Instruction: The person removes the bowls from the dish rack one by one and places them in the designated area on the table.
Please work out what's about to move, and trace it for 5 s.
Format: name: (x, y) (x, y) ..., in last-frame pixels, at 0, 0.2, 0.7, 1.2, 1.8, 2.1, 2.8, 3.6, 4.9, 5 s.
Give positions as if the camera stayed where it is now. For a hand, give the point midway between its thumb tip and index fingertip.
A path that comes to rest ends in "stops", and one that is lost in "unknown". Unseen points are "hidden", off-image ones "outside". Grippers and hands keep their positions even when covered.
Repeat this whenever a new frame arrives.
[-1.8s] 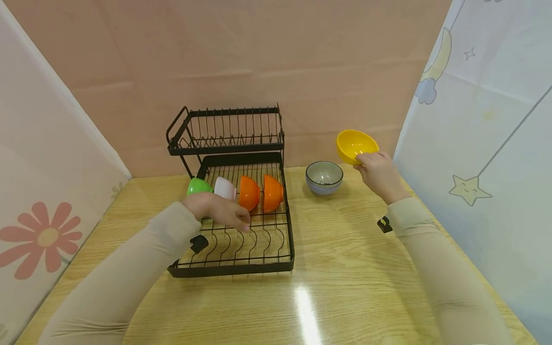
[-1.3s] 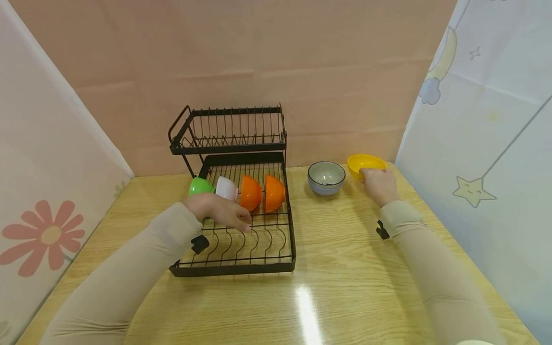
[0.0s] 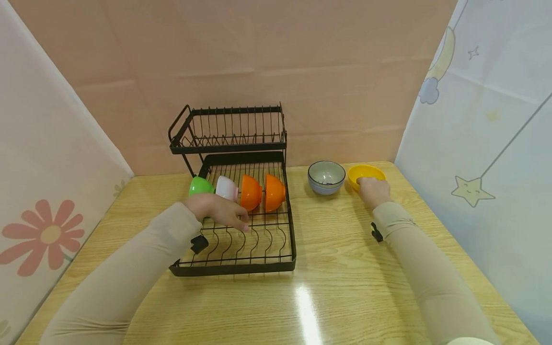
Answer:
orange bowl: (274, 193) (274, 193) (274, 193) (274, 193) (274, 193) (274, 193) (275, 194) (275, 195) (282, 184) (289, 188)
left hand: (252, 228) (252, 228) (253, 228) (254, 229) (258, 226) (269, 194) (276, 181) (276, 183) (287, 190) (290, 201)
right hand: (365, 187) (365, 188) (359, 178) (323, 193) (314, 230) stops

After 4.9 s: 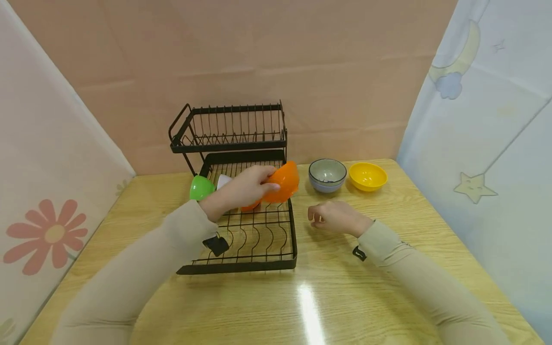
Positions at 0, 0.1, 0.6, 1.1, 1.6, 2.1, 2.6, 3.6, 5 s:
orange bowl: (282, 182) (289, 185) (282, 198) (277, 201) (278, 200) (279, 200) (280, 199) (282, 198) (287, 200)
left hand: (287, 187) (290, 198) (285, 222) (277, 223) (280, 222) (283, 222) (284, 221) (286, 221) (258, 229)
right hand: (316, 225) (316, 225) (317, 225) (315, 217) (300, 207) (295, 220) (293, 221) (295, 221) (299, 222)

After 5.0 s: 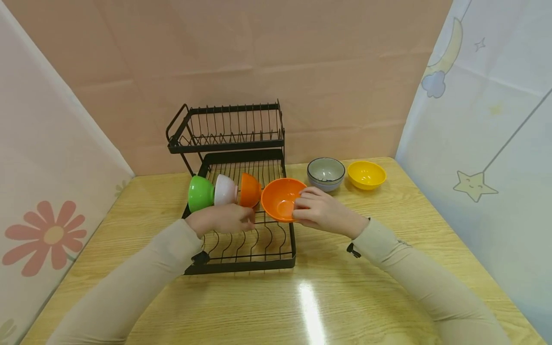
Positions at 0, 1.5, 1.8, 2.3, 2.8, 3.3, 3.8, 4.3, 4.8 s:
orange bowl: (285, 199) (365, 154) (364, 165) (361, 173) (361, 173) (361, 173) (365, 171) stops
left hand: (257, 229) (254, 241) stops
right hand: (297, 221) (369, 164) (368, 173) (368, 178) (368, 179) (370, 177) (368, 186) (364, 177) (335, 177)

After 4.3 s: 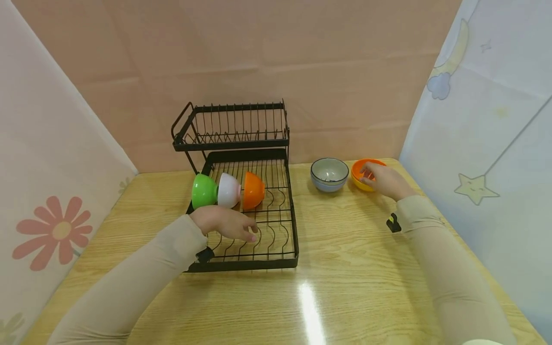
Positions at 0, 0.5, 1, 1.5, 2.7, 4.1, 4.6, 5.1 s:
orange bowl: (254, 191) (254, 191) (254, 191) (254, 191) (254, 192) (274, 183) (281, 182) (285, 199)
right hand: (367, 178) (339, 178) (314, 204) (315, 215) (317, 214) (321, 212) (322, 211) (323, 208)

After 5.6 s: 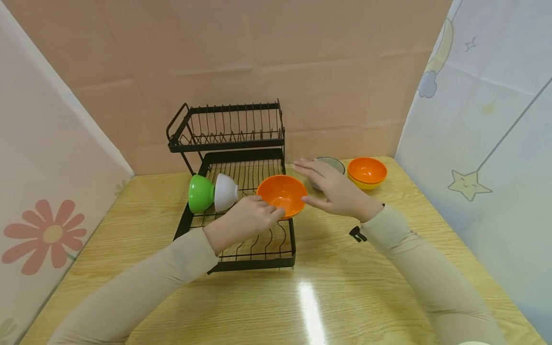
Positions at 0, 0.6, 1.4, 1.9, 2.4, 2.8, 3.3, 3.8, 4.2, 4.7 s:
orange bowl: (282, 196) (280, 195) (282, 195) (285, 195) (285, 194) (288, 193) (308, 179) (313, 193) (314, 204) (313, 206)
left hand: (280, 217) (281, 216) (281, 215) (277, 203) (252, 215) (252, 224) stops
right hand: (301, 185) (291, 216) (294, 218) (296, 218) (296, 216) (299, 215) (317, 201) (322, 209) (321, 216) (319, 220)

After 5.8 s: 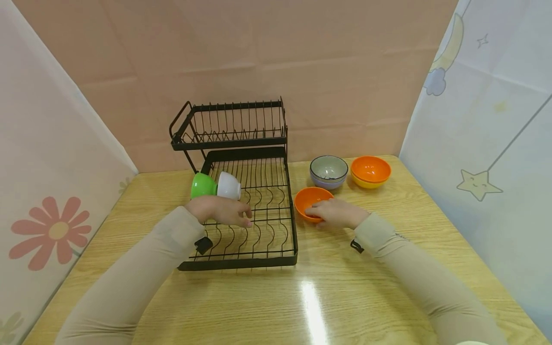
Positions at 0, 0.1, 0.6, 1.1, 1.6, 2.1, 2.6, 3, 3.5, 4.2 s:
white bowl: (229, 187) (229, 187) (229, 187) (229, 187) (229, 187) (229, 187) (230, 191) (230, 191) (229, 190) (254, 172)
left hand: (255, 225) (255, 225) (256, 225) (258, 225) (257, 225) (236, 176) (225, 181) (227, 182) (224, 181) (256, 174)
right hand: (316, 225) (316, 226) (318, 223) (343, 181) (349, 201) (349, 207) stops

